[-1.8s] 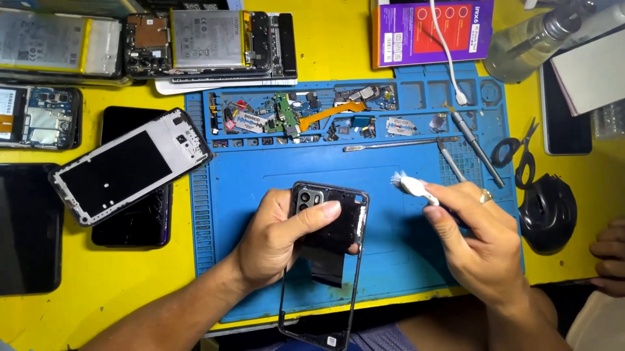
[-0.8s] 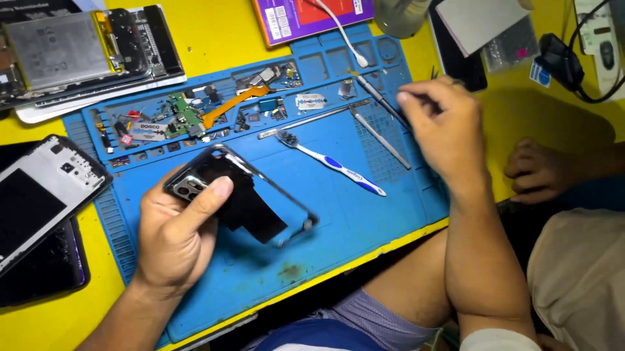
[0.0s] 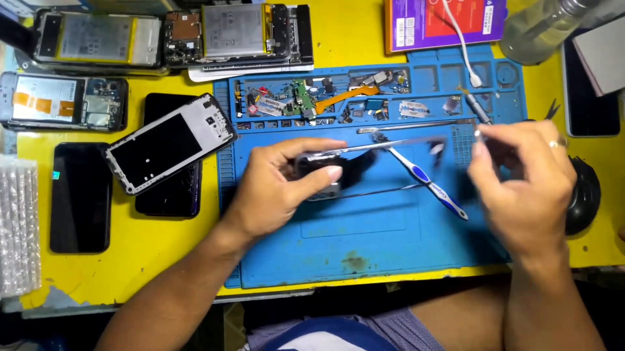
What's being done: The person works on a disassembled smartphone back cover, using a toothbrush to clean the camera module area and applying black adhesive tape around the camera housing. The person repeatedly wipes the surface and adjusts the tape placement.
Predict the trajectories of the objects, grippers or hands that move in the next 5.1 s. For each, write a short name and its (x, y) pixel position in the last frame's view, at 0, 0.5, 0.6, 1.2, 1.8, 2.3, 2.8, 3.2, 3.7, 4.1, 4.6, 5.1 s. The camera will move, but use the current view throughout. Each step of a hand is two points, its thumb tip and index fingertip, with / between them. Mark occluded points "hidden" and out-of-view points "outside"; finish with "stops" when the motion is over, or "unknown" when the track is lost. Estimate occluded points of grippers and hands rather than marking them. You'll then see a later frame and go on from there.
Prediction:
black phone back frame with camera housing: (366, 170) (396, 200) (388, 202) (359, 204) (363, 197) stops
silver craft knife: (479, 137) (464, 158) (448, 161) (404, 182) (420, 248) (413, 249) (413, 245) stops
left hand: (339, 176)/(342, 149) (372, 212)/(378, 205) (369, 216)/(373, 214) (339, 230)/(332, 216) (347, 232)/(331, 216) (338, 215)/(331, 208) (341, 226)/(331, 210) (345, 227)/(332, 210) (348, 232)/(336, 214) stops
right hand: (477, 145)/(480, 134) (440, 156)/(439, 144) (423, 159)/(421, 148) (385, 176)/(377, 154) (357, 256)/(357, 238) (347, 250)/(353, 236) (351, 245)/(354, 235) (356, 242)/(353, 235) (356, 244)/(354, 234) (356, 241)/(353, 232) (358, 236)/(352, 230) (359, 241)/(355, 234)

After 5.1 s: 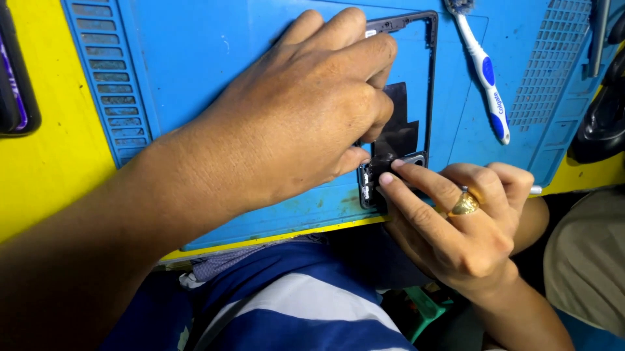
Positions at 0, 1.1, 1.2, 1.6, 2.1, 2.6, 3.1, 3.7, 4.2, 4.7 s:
silver craft knife: (463, 188) (465, 187) (464, 182) (464, 188) (458, 194) (460, 185) (457, 186) (461, 184) (463, 196) (455, 200)
right hand: (392, 190)/(387, 178) (393, 184)/(387, 174) (393, 180)/(387, 172) (391, 185)/(387, 176) (386, 192)/(383, 177) (388, 181)/(383, 171) (386, 183)/(382, 173) (386, 177)/(383, 171) (390, 192)/(386, 181) (384, 188)/(383, 178)

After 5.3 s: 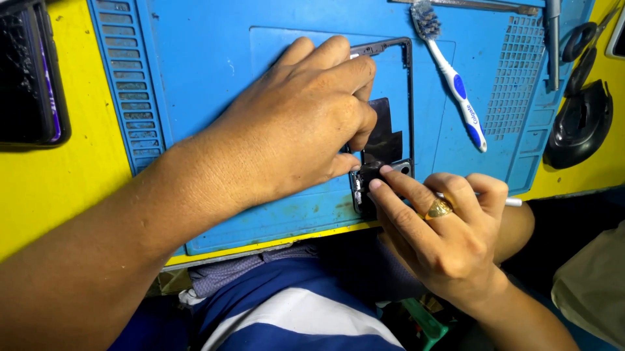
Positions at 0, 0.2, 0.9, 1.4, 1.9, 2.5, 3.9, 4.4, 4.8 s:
silver craft knife: (440, 195) (440, 193) (442, 189) (443, 187) (443, 186) (442, 179) (446, 208) (427, 212) (428, 211)
left hand: (356, 171)/(348, 149) (356, 173)/(347, 148) (357, 172)/(348, 150) (358, 174)/(348, 151) (355, 162)/(353, 153) (356, 163)/(355, 151) (353, 158)/(349, 153) stops
right hand: (379, 191)/(376, 183) (379, 194)/(376, 181) (382, 188)/(376, 178) (383, 186)/(376, 178) (382, 182)/(374, 175) (380, 173)/(372, 171) (382, 195)/(379, 190) (367, 194)/(366, 192) (365, 201)/(366, 191)

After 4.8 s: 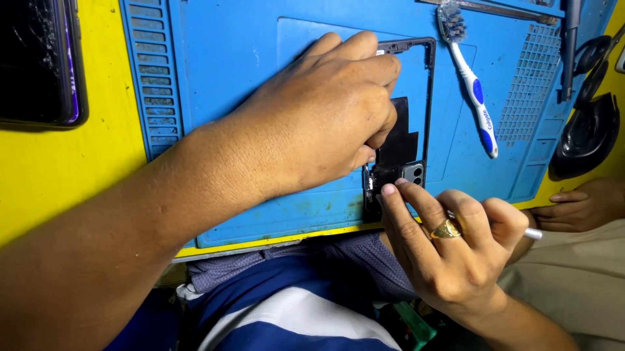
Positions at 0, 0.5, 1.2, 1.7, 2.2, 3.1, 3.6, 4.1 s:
silver craft knife: (452, 214) (454, 210) (455, 205) (458, 199) (458, 199) (458, 193) (455, 202) (455, 200)
right hand: (387, 201)/(388, 191) (391, 197)/(389, 187) (398, 189)/(389, 184) (399, 185)/(392, 181) (402, 184)/(391, 178) (390, 182)/(398, 171) (381, 187)/(394, 175) (382, 182)/(393, 174)

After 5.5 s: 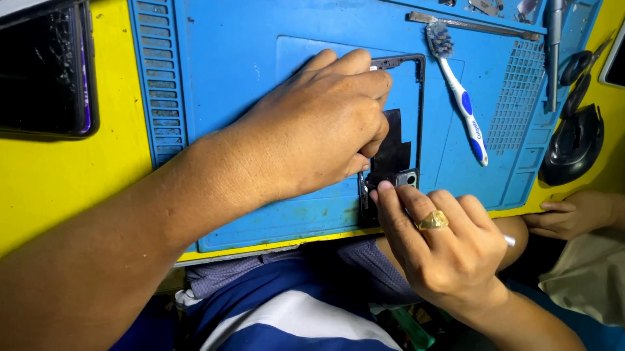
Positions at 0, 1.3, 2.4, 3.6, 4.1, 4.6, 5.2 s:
black phone back frame with camera housing: (392, 137) (407, 144) (401, 131) stops
silver craft knife: (439, 214) (495, 205) (539, 241) (552, 224) (571, 216) (575, 145) (514, 150)
left hand: (361, 168)/(357, 159) (422, 172)/(417, 159) (422, 255)/(402, 250) (226, 227)/(193, 211) (198, 218)/(201, 196) (157, 219)/(183, 214) (426, 166)/(424, 157)
right hand: (373, 198)/(384, 189) (463, 196)/(471, 191) (512, 217)/(524, 220) (531, 199)/(547, 182) (552, 193)/(567, 174) (547, 141)/(571, 116) (506, 137)/(497, 124)

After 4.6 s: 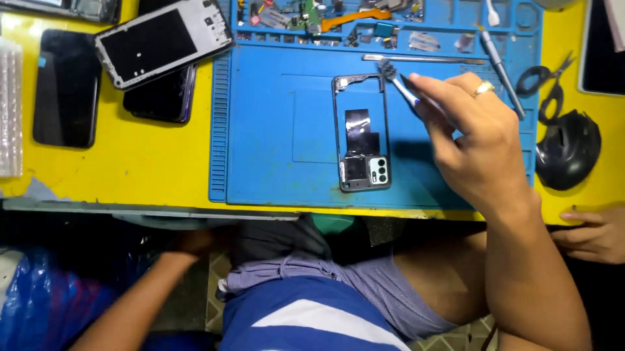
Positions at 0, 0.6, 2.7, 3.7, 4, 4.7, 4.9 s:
silver craft knife: (436, 106) (427, 129) hidden (386, 149) stops
left hand: (212, 221)/(230, 221) (353, 137)/(353, 132) (339, 154)/(339, 148) stops
right hand: (422, 108)/(414, 85) (421, 121)/(407, 111) outside (363, 156)/(361, 148) stops

